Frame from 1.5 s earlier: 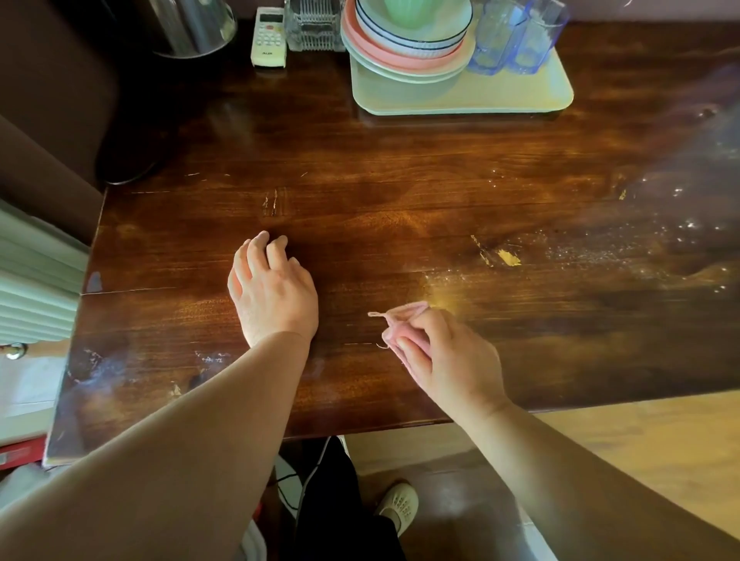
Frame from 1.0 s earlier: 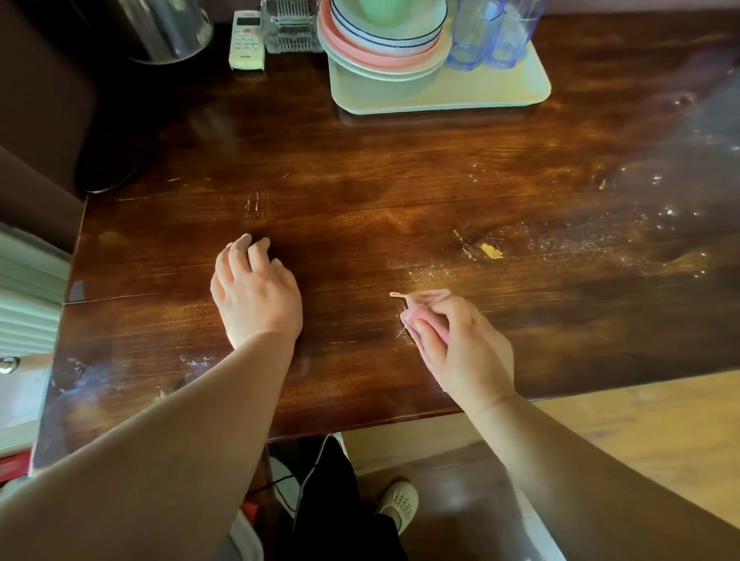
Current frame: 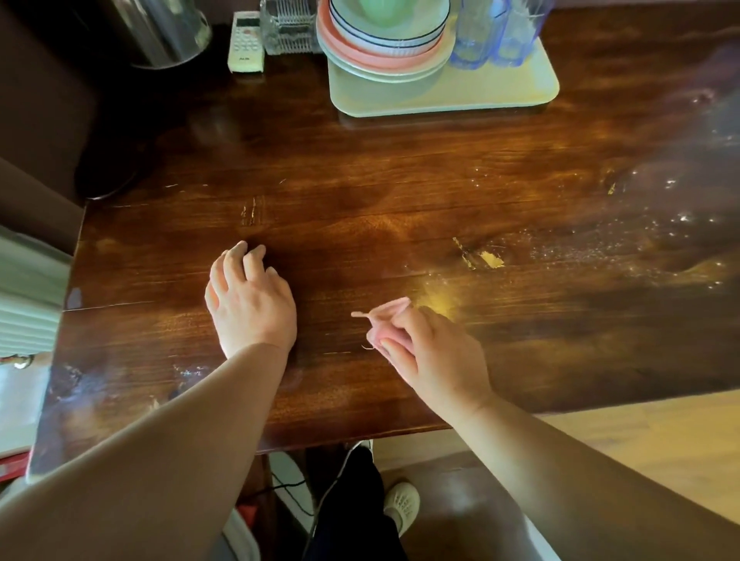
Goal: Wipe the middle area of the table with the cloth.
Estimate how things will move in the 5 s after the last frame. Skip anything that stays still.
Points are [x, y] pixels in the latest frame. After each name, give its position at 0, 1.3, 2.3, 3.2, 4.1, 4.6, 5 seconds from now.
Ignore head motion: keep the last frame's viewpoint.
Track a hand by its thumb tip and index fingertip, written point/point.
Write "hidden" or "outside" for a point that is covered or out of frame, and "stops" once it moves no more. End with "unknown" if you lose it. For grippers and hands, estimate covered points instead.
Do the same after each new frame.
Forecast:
pink cloth: [391, 326] [427, 240] [430, 143] [437, 148] [457, 132] [468, 126] [483, 126]
left hand: [265, 270]/[254, 251] [370, 159]/[359, 132] [383, 150]/[361, 140] [379, 159]/[361, 146] [377, 158]/[357, 137] [382, 150]/[360, 136] [377, 158]/[358, 139]
right hand: [385, 330]/[399, 328] [423, 238]/[436, 241] [430, 140]/[434, 139] [449, 167]/[440, 140] [476, 137]/[463, 122] [491, 134]/[474, 114] [507, 139]/[490, 117]

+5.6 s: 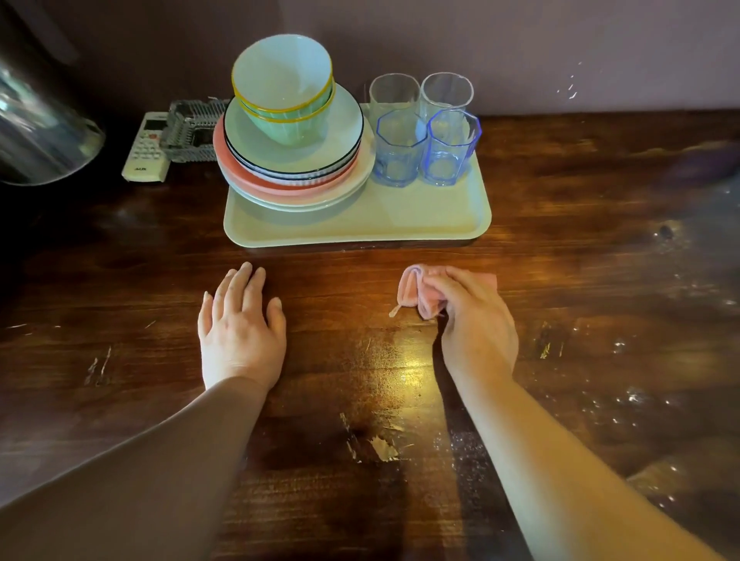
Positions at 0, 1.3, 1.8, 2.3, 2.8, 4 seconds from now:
pink cloth: [422, 289] [386, 313] [379, 362] [378, 386] [422, 357] [451, 382]
left hand: [269, 296]/[254, 269] [279, 296]/[254, 269] [280, 299]/[255, 270] [282, 297]/[256, 266] [386, 381]/[285, 317] [404, 396]/[292, 331]
right hand: [448, 309]/[427, 276] [399, 325]/[383, 308] [401, 380]/[382, 360] [404, 400]/[384, 389] [442, 376]/[427, 354] [473, 399]/[455, 378]

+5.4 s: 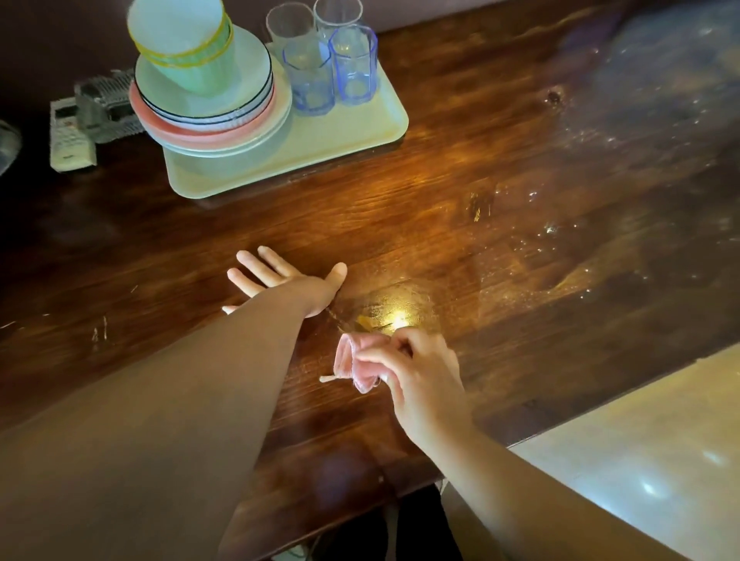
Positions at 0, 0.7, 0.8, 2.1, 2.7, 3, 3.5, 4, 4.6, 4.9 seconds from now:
pink cloth: [360, 359] [360, 382] [362, 413] [405, 416] [430, 447] [444, 407] [464, 418] [475, 360] [460, 316] [449, 284]
left hand: [346, 260]/[260, 251] [321, 359]/[273, 312] [318, 383]/[271, 332] [312, 390]/[273, 334] [316, 400]/[269, 330] [326, 380]/[283, 318] [390, 355]/[356, 249] [391, 359]/[359, 238] [392, 364]/[360, 239] [393, 365]/[363, 240]
right hand: [384, 377]/[361, 358] [390, 402]/[366, 379] [389, 429]/[366, 411] [435, 429]/[405, 407] [453, 466]/[434, 449] [469, 425]/[451, 403] [489, 431]/[471, 419] [502, 364]/[480, 348] [481, 327]/[466, 315] [465, 285]/[444, 277]

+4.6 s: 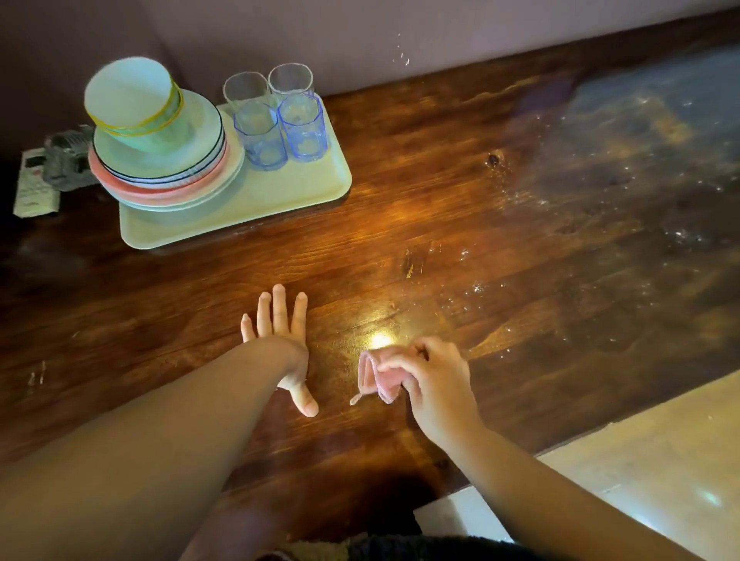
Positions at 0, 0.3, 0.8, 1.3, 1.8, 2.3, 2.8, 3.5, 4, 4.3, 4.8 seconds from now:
pink cloth: [382, 372] [374, 340] [369, 329] [364, 326] [356, 316] [347, 270] [336, 226] [330, 221] [249, 238] [274, 233] [319, 223]
left hand: [315, 417]/[293, 293] [314, 419]/[295, 294] [312, 418]/[295, 295] [312, 420]/[295, 295] [312, 419]/[295, 296] [322, 344]/[272, 244] [319, 347]/[279, 245] [322, 347]/[278, 245] [314, 339]/[221, 275] [317, 334]/[219, 277] [314, 337]/[227, 277]
right hand: [403, 383]/[385, 373] [390, 341]/[368, 334] [391, 336]/[371, 328] [385, 337]/[367, 328] [378, 324]/[359, 317] [370, 270]/[348, 261] [360, 231]/[338, 221] [352, 233]/[335, 216] [266, 246]/[253, 225] [294, 245]/[285, 221] [337, 236]/[328, 211]

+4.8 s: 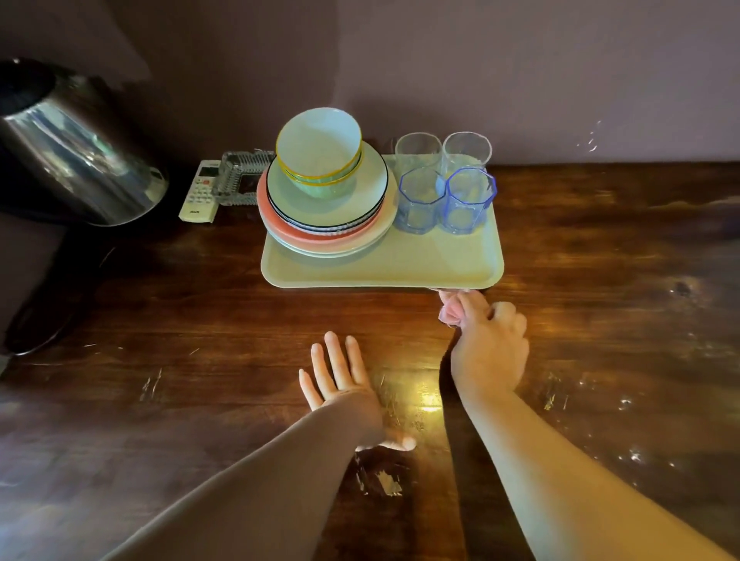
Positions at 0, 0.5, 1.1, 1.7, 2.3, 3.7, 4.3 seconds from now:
pink cloth: [453, 308] [478, 308] [489, 346] [500, 407] [510, 457] outside outside
left hand: [418, 441]/[344, 339] [415, 444]/[344, 341] [416, 442]/[346, 339] [417, 439]/[383, 329] [452, 487]/[409, 363] outside/[431, 424] outside/[432, 422]
right hand: [469, 329]/[467, 299] [498, 323]/[483, 296] [507, 362]/[488, 337] [518, 444]/[496, 398] [534, 498]/[511, 445] outside outside

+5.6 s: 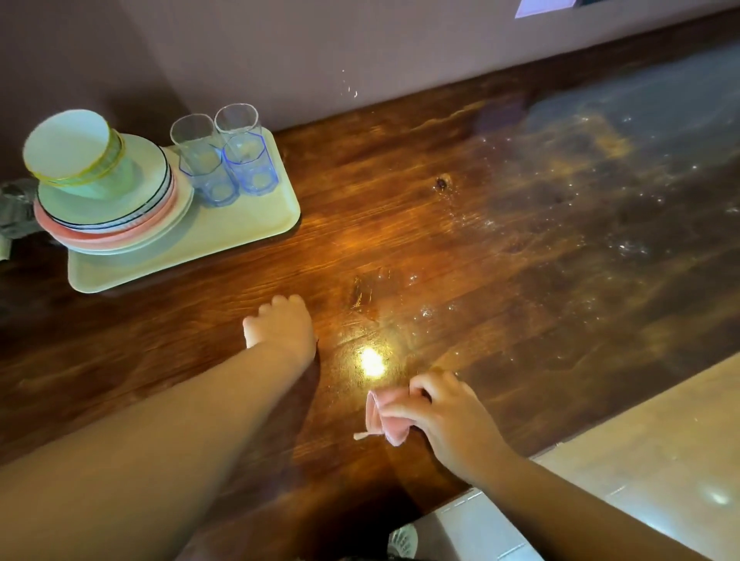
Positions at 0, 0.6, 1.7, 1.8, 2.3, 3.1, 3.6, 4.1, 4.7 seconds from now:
pink cloth: [390, 414] [378, 335] [402, 297] [385, 315] [360, 301] [411, 272] [435, 292] [402, 345] [456, 327]
left hand: [313, 332]/[291, 301] [326, 335]/[252, 269] [367, 337]/[277, 287] [369, 334]/[286, 294] [371, 340]/[284, 283] [375, 339]/[284, 290] stops
right hand: [405, 421]/[386, 416] [398, 350]/[369, 328] [417, 313]/[399, 284] [402, 333]/[379, 312] [377, 313]/[357, 303] [423, 292]/[413, 271] [442, 314]/[438, 281] [414, 377]/[400, 343] [464, 360]/[461, 325]

